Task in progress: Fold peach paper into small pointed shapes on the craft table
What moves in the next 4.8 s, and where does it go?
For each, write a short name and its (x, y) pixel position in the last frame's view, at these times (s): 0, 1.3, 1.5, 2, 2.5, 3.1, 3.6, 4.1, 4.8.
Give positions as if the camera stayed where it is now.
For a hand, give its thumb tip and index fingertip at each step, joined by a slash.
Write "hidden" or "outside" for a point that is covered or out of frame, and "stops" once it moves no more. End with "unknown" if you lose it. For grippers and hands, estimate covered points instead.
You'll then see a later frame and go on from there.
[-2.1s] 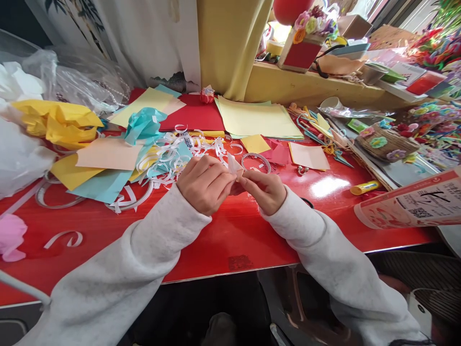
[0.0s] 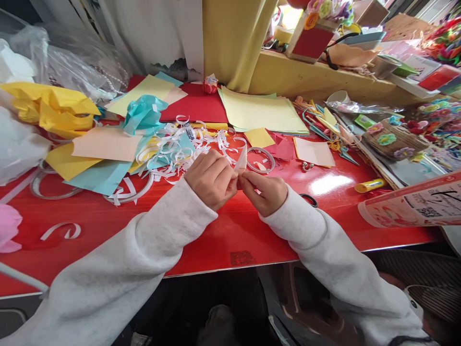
folded pointed peach paper: (241, 161) (233, 156) (235, 155) (230, 156) (235, 160) (241, 153) (241, 158) stops
left hand: (235, 175)/(231, 179) (135, 106)/(125, 105) (187, 138)/(180, 142) (227, 159)/(226, 162) (227, 162)/(225, 158) (232, 169)/(233, 165) (234, 173)/(234, 170) stops
right hand: (244, 182)/(238, 187) (243, 173)/(239, 179) (245, 171)/(237, 176) (242, 175)/(234, 178) (239, 177)/(232, 177) (239, 174)/(236, 176) (238, 180)/(232, 179) stops

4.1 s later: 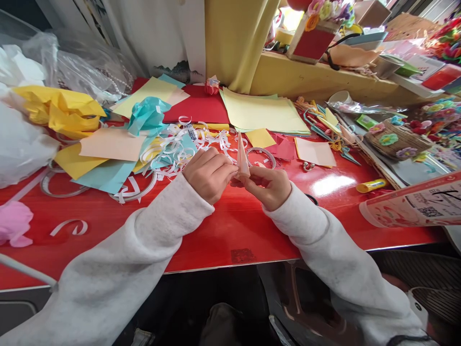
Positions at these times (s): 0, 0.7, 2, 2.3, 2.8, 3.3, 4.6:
left hand: (235, 171)/(236, 170) (235, 171)/(236, 171) (230, 167)/(233, 168) (228, 164)/(231, 164) (227, 162)/(230, 162) (232, 171)/(242, 165) (236, 177)/(238, 174)

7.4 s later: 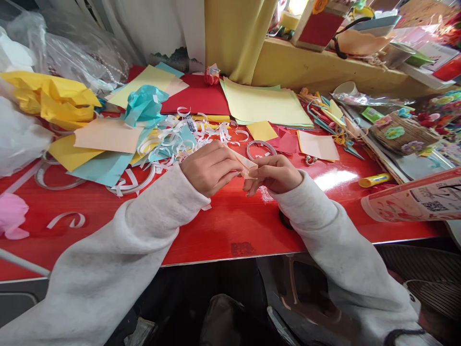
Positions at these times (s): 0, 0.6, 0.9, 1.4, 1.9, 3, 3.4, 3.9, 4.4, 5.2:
folded pointed peach paper: (246, 165) (248, 168) (251, 171) (250, 172) (251, 172) (241, 149) (241, 150) (239, 151) (237, 153) (236, 153)
left hand: (240, 172)/(244, 170) (241, 177)/(245, 174) (244, 176)/(246, 174) (243, 177)/(246, 174) (243, 176)/(248, 173) (237, 163)/(238, 162) (235, 164)/(237, 162) (235, 167)/(236, 165) (236, 168)/(234, 168) (234, 169)/(231, 173)

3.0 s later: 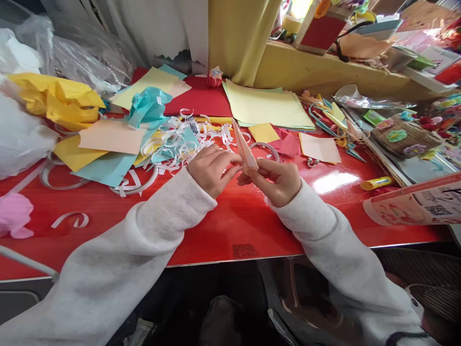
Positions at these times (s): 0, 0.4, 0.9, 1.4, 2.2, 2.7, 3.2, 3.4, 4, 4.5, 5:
folded pointed peach paper: (245, 151) (245, 152) (242, 154) (241, 155) (239, 155) (239, 157) (239, 157) (240, 157) (245, 158) (244, 162) (246, 165)
left hand: (240, 166)/(241, 164) (238, 166)/(241, 164) (238, 169)/(239, 167) (239, 170)/(237, 170) (237, 171)/(234, 175) (236, 170)/(233, 176) (237, 171)/(235, 176) (237, 171)/(234, 175) (241, 168)/(239, 170) (243, 171)/(239, 172) (247, 173)/(245, 173)
right hand: (249, 175)/(241, 172) (249, 175)/(243, 173) (249, 176)/(240, 175) (249, 176)/(239, 174) (248, 177)/(240, 178) (244, 175)/(241, 177) (242, 175)/(239, 177) (242, 177)/(239, 178) (247, 172)/(244, 175) (250, 175)/(245, 178) (253, 176)/(248, 179)

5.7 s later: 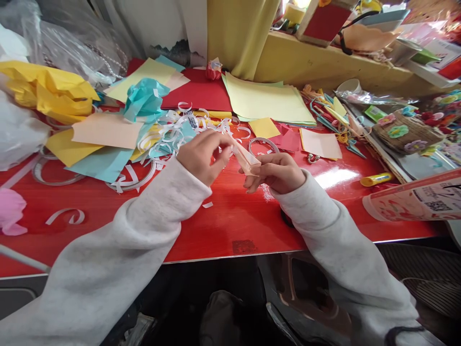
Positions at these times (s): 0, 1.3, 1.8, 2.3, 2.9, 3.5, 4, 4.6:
folded pointed peach paper: (246, 160) (238, 156) (224, 151) (231, 160) (240, 164) (239, 152) stops
left hand: (229, 148)/(234, 148) (233, 158)/(235, 165) (213, 139)/(214, 146) (215, 135)/(225, 153) (239, 161)/(242, 157) (241, 164)/(241, 161) (240, 165)/(239, 165) (239, 162)/(239, 164)
right hand: (252, 171)/(245, 173) (244, 175)/(240, 177) (246, 168)/(235, 154) (247, 170)/(240, 174) (245, 168)/(240, 171) (248, 171)/(238, 172) stops

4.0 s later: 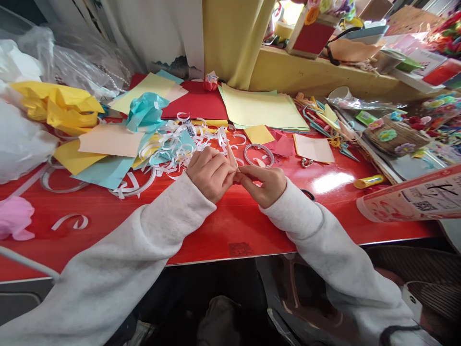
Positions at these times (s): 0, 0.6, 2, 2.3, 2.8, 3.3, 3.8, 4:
folded pointed peach paper: (232, 159) (234, 161) (232, 159) (232, 171) (230, 158) (229, 164) (229, 165) (241, 161)
left hand: (233, 171)/(233, 171) (233, 168)/(234, 170) (231, 169)/(236, 166) (228, 164)/(231, 161) (208, 153)/(206, 153) (219, 143)/(215, 160) (220, 146)/(216, 158) (224, 152)/(222, 158)
right hand: (241, 177)/(232, 179) (240, 177)/(231, 178) (240, 175)/(233, 179) (236, 175)/(232, 178) (240, 165)/(235, 166) (238, 169)/(233, 171) (240, 166)/(235, 172) (250, 162)/(246, 168)

